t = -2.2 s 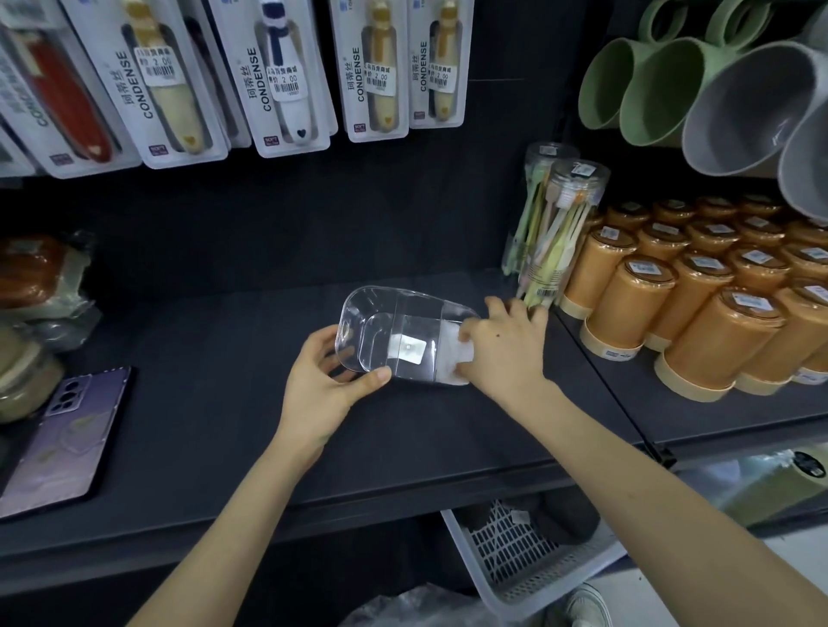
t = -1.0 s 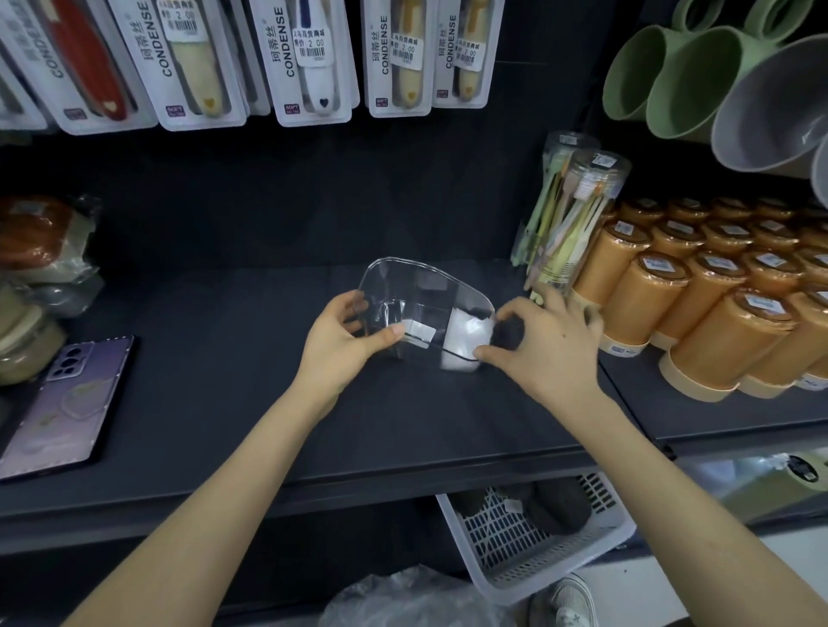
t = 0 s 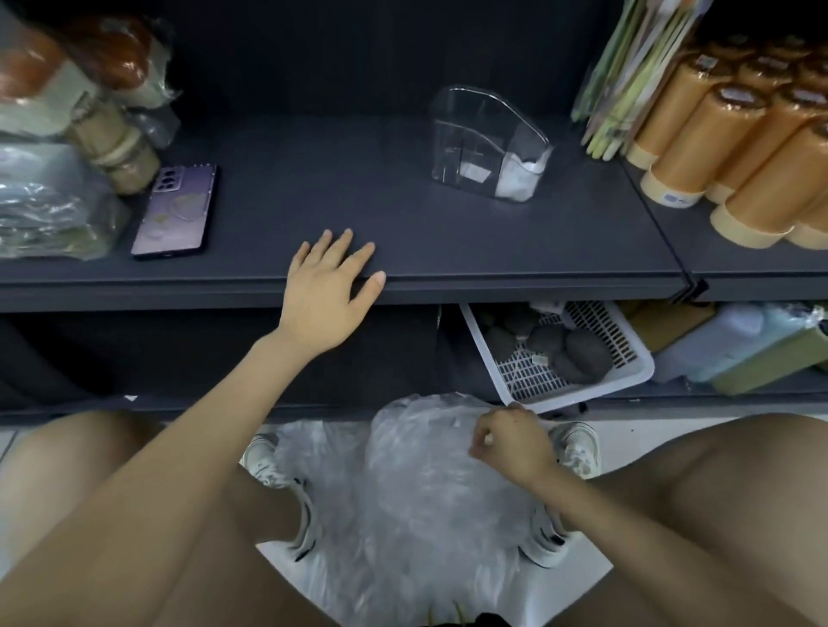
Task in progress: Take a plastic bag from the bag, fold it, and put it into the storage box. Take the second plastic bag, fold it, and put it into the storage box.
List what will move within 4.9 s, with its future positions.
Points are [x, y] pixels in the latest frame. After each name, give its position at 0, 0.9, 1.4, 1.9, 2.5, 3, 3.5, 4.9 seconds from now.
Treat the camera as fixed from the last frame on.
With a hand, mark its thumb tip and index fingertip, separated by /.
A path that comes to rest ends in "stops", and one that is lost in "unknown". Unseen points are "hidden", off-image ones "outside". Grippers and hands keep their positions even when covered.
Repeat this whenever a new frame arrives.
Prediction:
translucent plastic bag: [440, 498] [434, 323] [453, 295] [381, 307] [350, 272] [267, 274] [332, 256] [388, 192]
left hand: [379, 272]/[365, 250] [306, 225]/[323, 201] [430, 247]/[415, 247] [360, 226]/[333, 220] [338, 126]/[336, 135] [118, 98]/[113, 108] [234, 131]/[244, 157] [274, 230]/[278, 233]
right hand: [474, 438]/[473, 440] [545, 158]/[577, 201] [503, 107]/[520, 128] [493, 187]/[507, 211] [440, 219]/[442, 186] [405, 289]/[414, 296] [470, 171]/[470, 194] [512, 214]/[514, 209]

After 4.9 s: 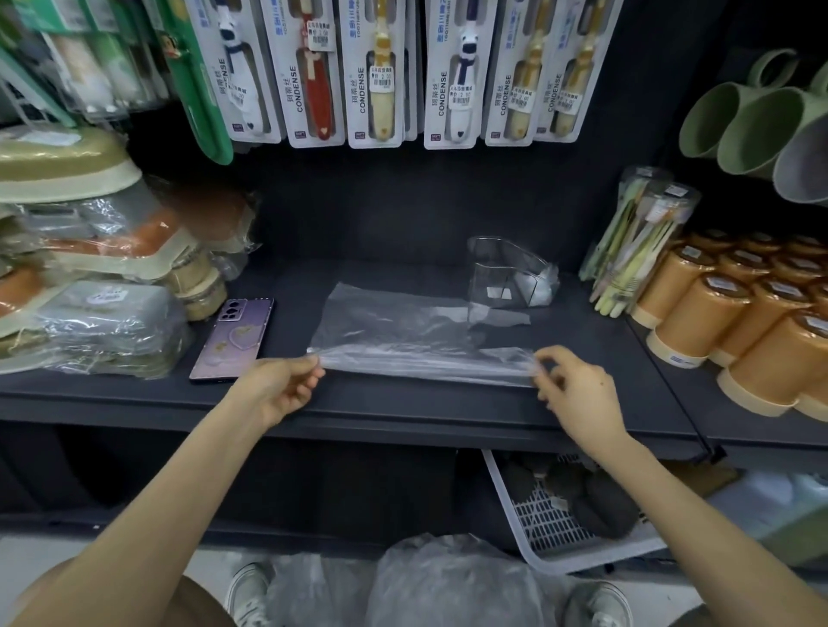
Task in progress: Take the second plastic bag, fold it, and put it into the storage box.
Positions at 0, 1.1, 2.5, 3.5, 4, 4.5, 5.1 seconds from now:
translucent plastic bag: [420, 339] [419, 356] [410, 359] [405, 365] [418, 368] [415, 370] [432, 373]
left hand: [317, 364]/[320, 368] [392, 371]/[378, 339] [361, 359]/[351, 329] [338, 342]/[330, 352] [366, 352]/[362, 359] [373, 371]/[358, 354] [378, 363]/[362, 328]
right hand: [531, 365]/[533, 360] [498, 389]/[492, 352] [416, 433]/[427, 391] [422, 340]/[428, 343] [422, 337]/[430, 347] [426, 323]/[430, 319] [506, 349]/[522, 329]

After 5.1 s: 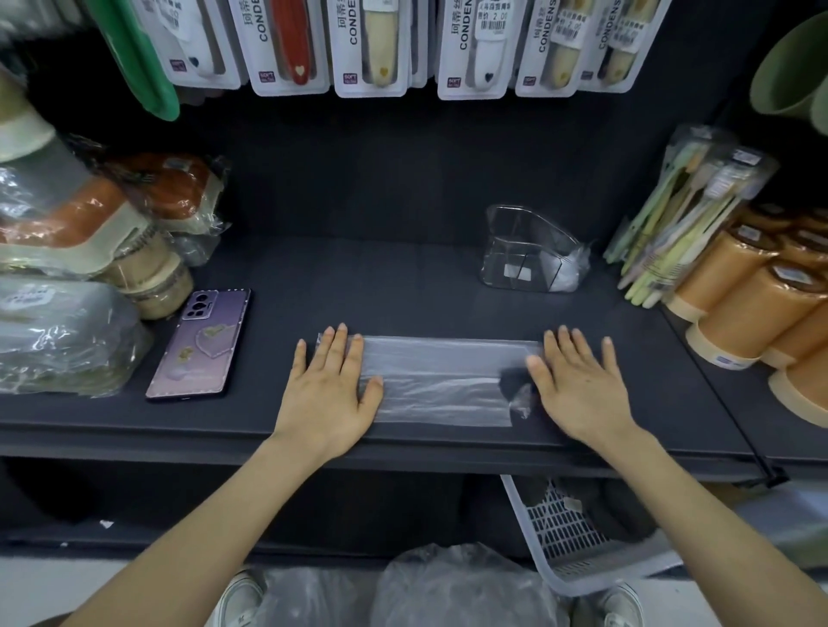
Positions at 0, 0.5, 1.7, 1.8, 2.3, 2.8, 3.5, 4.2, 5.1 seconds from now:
translucent plastic bag: [442, 381] [435, 380] [430, 409] [428, 406] [430, 402] [441, 401] [432, 402] [436, 401] [461, 392]
left hand: [379, 375]/[357, 326] [387, 380]/[355, 325] [355, 397]/[354, 407] [351, 386]/[354, 397] [357, 376]/[353, 380] [404, 394]/[401, 354] [411, 404]/[399, 344] [415, 408]/[403, 346] [505, 445]/[485, 407]
right hand: [533, 356]/[545, 324] [482, 368]/[490, 330] [480, 397]/[480, 413] [478, 382]/[479, 403] [465, 382]/[478, 398] [460, 377]/[477, 396] [443, 401]/[440, 358] [456, 428]/[445, 372] [545, 392]/[560, 400]

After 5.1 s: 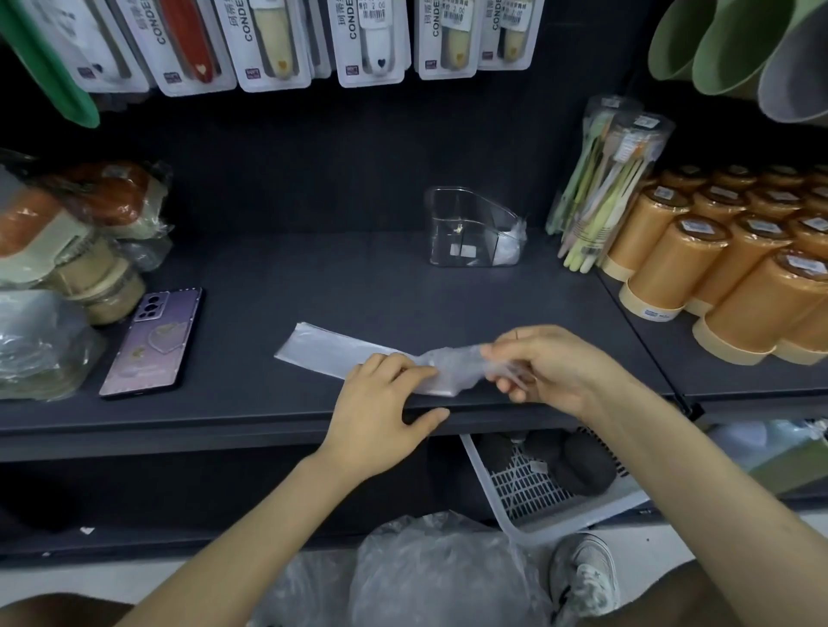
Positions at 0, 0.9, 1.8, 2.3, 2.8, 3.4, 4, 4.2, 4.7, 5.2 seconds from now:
translucent plastic bag: [401, 362] [356, 333] [381, 357] [384, 373] [399, 372] [424, 375] [430, 372] [427, 371] [419, 372] [417, 373]
left hand: [444, 407]/[429, 376] [374, 344]/[384, 323] [361, 319]/[364, 315] [346, 332]/[348, 332] [362, 332]/[347, 332] [399, 373]/[402, 333] [404, 367]/[400, 331] [397, 368]/[395, 330] [405, 355]/[401, 315] [385, 370]/[396, 328]
right hand: [475, 354]/[487, 359] [391, 310]/[392, 344] [404, 364]/[403, 371] [411, 388]/[421, 392] [422, 378]/[436, 380] [442, 365]/[449, 368] [469, 392]/[464, 361] [473, 392]/[471, 360] [427, 402]/[442, 357] [443, 407]/[443, 349]

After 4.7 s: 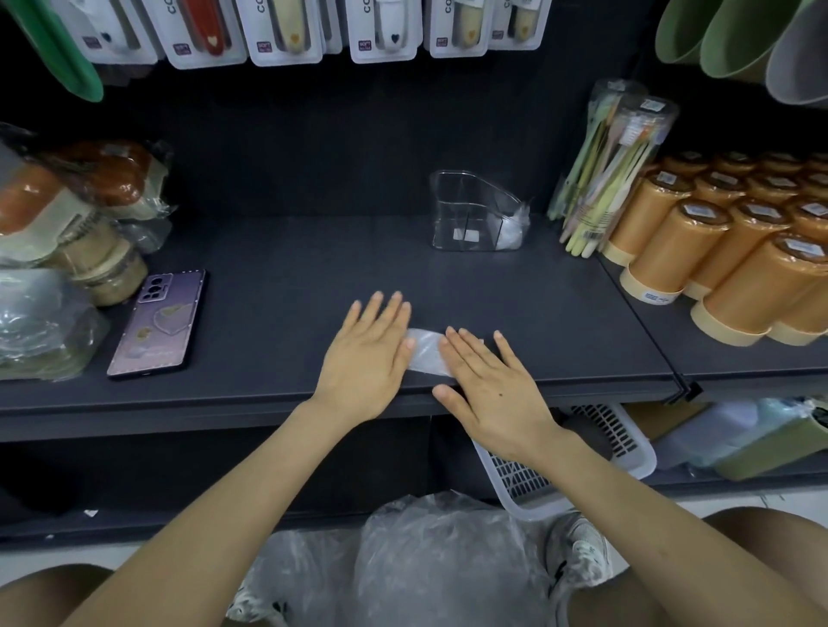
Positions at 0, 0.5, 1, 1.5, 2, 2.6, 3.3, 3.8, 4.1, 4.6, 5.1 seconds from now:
translucent plastic bag: [426, 352] [424, 352] [431, 350] [426, 340] [452, 325] [438, 328] [436, 347] [443, 319] [455, 307] [480, 259] [541, 240]
left hand: [412, 334]/[406, 296] [392, 350]/[401, 309] [391, 351]/[400, 309] [408, 309]/[402, 279] [438, 331]/[439, 327] [421, 331]/[432, 307] [430, 328]/[438, 322] [455, 332]/[452, 319] [455, 322]/[455, 317] [466, 277]/[467, 274] [478, 210]/[427, 172]
right hand: [435, 380]/[446, 338] [452, 384]/[448, 330] [470, 346]/[486, 365] [471, 316]/[485, 322] [472, 248]/[471, 248] [442, 325]/[437, 311] [477, 313]/[458, 289] [458, 313]/[463, 317] [473, 279]/[470, 284] [488, 261]/[485, 269] [547, 242]/[555, 243]

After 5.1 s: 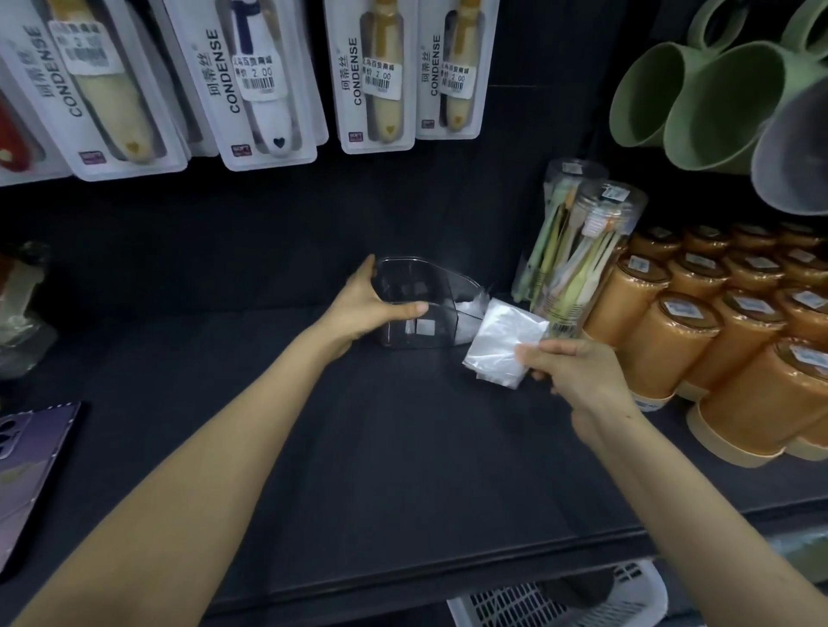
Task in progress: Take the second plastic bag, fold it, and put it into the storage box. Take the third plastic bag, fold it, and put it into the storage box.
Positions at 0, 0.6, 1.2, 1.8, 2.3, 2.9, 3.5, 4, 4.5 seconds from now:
clear plastic storage box: [430, 304] [431, 355] [430, 371] [435, 395] [432, 396] [458, 370] [453, 393] stops
translucent plastic bag: [505, 343] [479, 363] [478, 387] [486, 413] [480, 410] [494, 394] stops
translucent plastic bag: outside outside outside outside outside outside outside outside [454, 587]
left hand: [428, 307]/[371, 258] [406, 373]/[394, 288] [401, 426]/[382, 310] [402, 447]/[387, 325] [400, 438]/[385, 324] [416, 370]/[390, 289] [255, 557]/[251, 511] outside outside
right hand: [512, 346]/[522, 345] [487, 374]/[497, 377] [478, 388]/[491, 384] [469, 441]/[484, 418] [469, 429]/[491, 386] [560, 509]/[569, 520] outside outside [448, 540]/[472, 589]

